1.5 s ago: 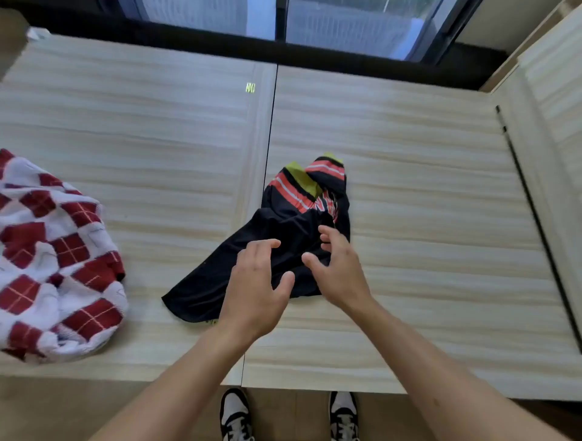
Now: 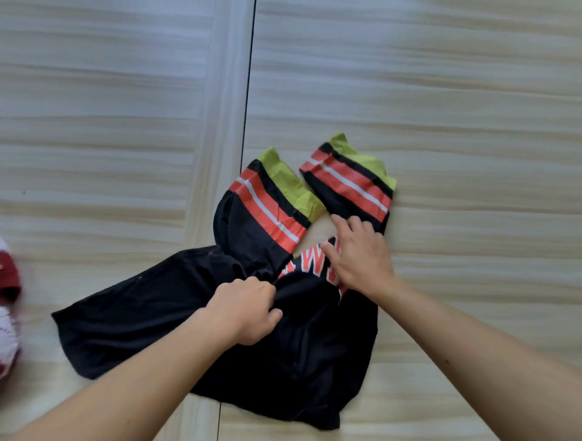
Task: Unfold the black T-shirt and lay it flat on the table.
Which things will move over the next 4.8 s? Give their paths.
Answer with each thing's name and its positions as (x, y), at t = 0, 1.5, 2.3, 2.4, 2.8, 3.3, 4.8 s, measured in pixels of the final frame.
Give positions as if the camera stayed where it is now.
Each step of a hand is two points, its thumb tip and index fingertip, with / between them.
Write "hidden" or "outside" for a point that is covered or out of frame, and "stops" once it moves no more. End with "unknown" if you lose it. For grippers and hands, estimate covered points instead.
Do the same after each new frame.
black T-shirt with red lettering and green trim: (268, 305) (298, 294) (304, 312) (303, 320) (302, 325) (320, 319) hidden
left hand: (282, 296)/(269, 291) (276, 375)/(264, 324) (255, 258)/(251, 249) (260, 297)/(251, 285) (248, 305)/(257, 292) (303, 300)/(327, 293) unknown
right hand: (328, 244)/(340, 215) (355, 340)/(353, 334) (372, 267)/(374, 250) (360, 296)/(366, 278) (353, 289)/(356, 283) (327, 308)/(327, 313) unknown

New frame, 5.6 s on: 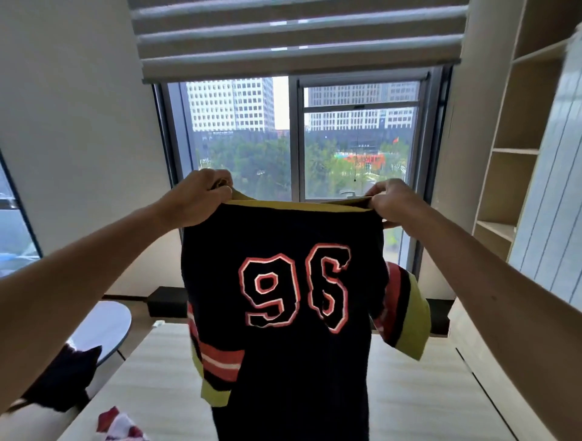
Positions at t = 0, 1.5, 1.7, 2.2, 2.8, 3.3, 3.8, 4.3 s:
black T-shirt with red lettering and green trim: (291, 314) (270, 287) (273, 277) (283, 272) (273, 275) (285, 277) (321, 330) (318, 414)
left hand: (232, 190)/(224, 200) (243, 130)/(238, 158) (228, 134)/(229, 159) (230, 141)/(220, 166) (233, 142)/(204, 159) (204, 156)/(195, 176) (225, 226)/(207, 235) (276, 328)/(267, 334)
right hand: (371, 199)/(361, 199) (319, 198)/(323, 203) (327, 177)/(330, 177) (363, 142)/(353, 150) (377, 194)/(367, 196) (368, 171)/(369, 171) (434, 203)/(430, 220) (384, 328)/(381, 334)

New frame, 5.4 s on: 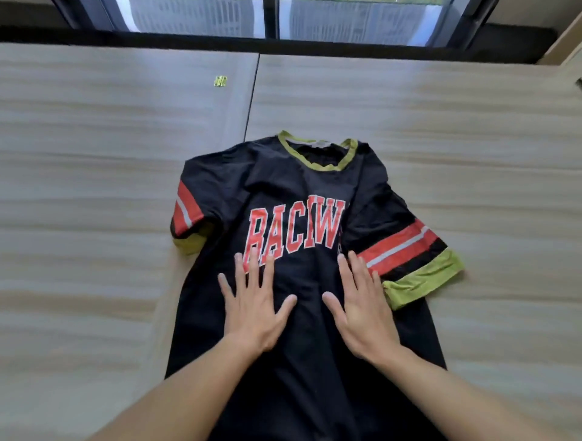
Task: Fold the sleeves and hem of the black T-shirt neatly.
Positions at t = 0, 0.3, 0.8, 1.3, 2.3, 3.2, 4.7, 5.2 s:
black T-shirt with red lettering and green trim: (307, 286) (308, 282) (307, 259) (316, 251) (313, 252) (314, 248) (319, 351) (317, 346)
left hand: (293, 289)/(267, 251) (330, 249)/(310, 216) (333, 252)/(305, 218) (333, 258)/(303, 220) (220, 194)/(201, 183) (217, 182)/(197, 159) outside outside
right hand: (332, 288)/(345, 252) (389, 241)/(393, 220) (473, 216)/(460, 189) (350, 207)/(351, 181) (299, 210)/(309, 184) (299, 210)/(310, 186) outside outside

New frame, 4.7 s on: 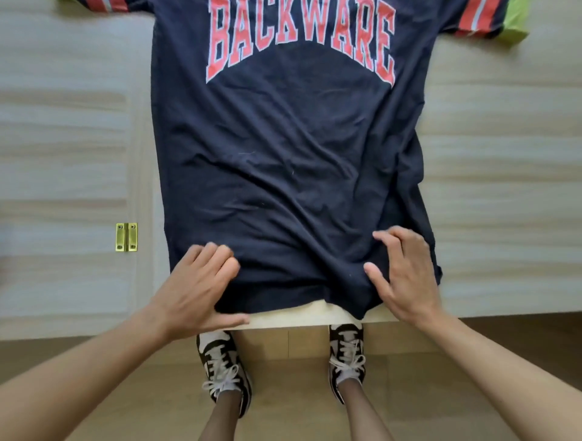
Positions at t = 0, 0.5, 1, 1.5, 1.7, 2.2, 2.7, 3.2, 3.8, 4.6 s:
black T-shirt with red lettering and green trim: (293, 136) (292, 134) (288, 137) (292, 134) (292, 134) (288, 94) (309, 22) (285, 60) (289, 81) (298, 82)
left hand: (248, 311)/(223, 276) (173, 282)/(190, 279) (167, 318)/(169, 313) (254, 234)/(242, 217) (313, 167)/(303, 144) (351, 108)/(332, 58) (347, 121)/(329, 71) (349, 124)/(330, 71) (350, 110)/(330, 58) outside/(46, 2)
right hand: (367, 261)/(379, 232) (408, 281)/(418, 277) (440, 305)/(458, 308) (410, 224)/(431, 221) (409, 141)/(421, 148) outside/(540, 40) outside outside (339, 48)/(356, 13) (343, 48)/(362, 14)

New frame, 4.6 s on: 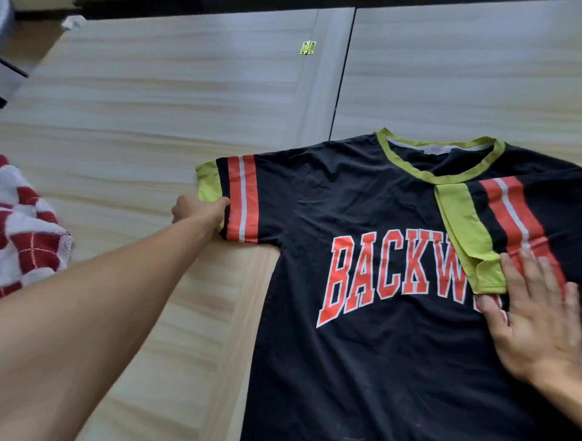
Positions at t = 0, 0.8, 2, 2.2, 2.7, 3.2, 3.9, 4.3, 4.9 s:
black T-shirt with red lettering and green trim: (414, 296) (445, 303) (448, 323) (453, 361) outside outside outside outside outside
left hand: (226, 201)/(202, 210) (397, 254)/(381, 214) (405, 260)/(376, 205) (425, 232)/(442, 131) (442, 311)/(420, 293) outside outside outside/(363, 425) outside
right hand: (486, 294)/(511, 256) (488, 299)/(511, 257) (544, 190)/(545, 192) (565, 261)/(560, 249) outside outside outside outside (551, 421)/outside

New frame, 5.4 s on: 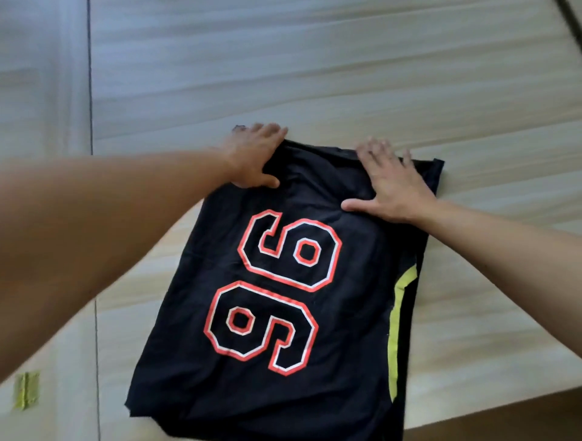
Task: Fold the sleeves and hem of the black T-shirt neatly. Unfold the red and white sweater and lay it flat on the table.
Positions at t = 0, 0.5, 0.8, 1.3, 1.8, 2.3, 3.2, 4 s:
black T-shirt with red lettering and green trim: (291, 286) (292, 306) (295, 338) (288, 341) (312, 311) (422, 243) (422, 231) (422, 231)
left hand: (275, 182)/(283, 130) (213, 217)/(220, 208) (155, 377)/(171, 373) (245, 377)/(239, 310) (319, 318)/(294, 262) (448, 210)/(437, 164) unknown
right hand: (341, 202)/(358, 147) (369, 244)/(369, 227) outside (271, 375)/(288, 316) (350, 350)/(380, 290) (452, 265)/(513, 243) unknown

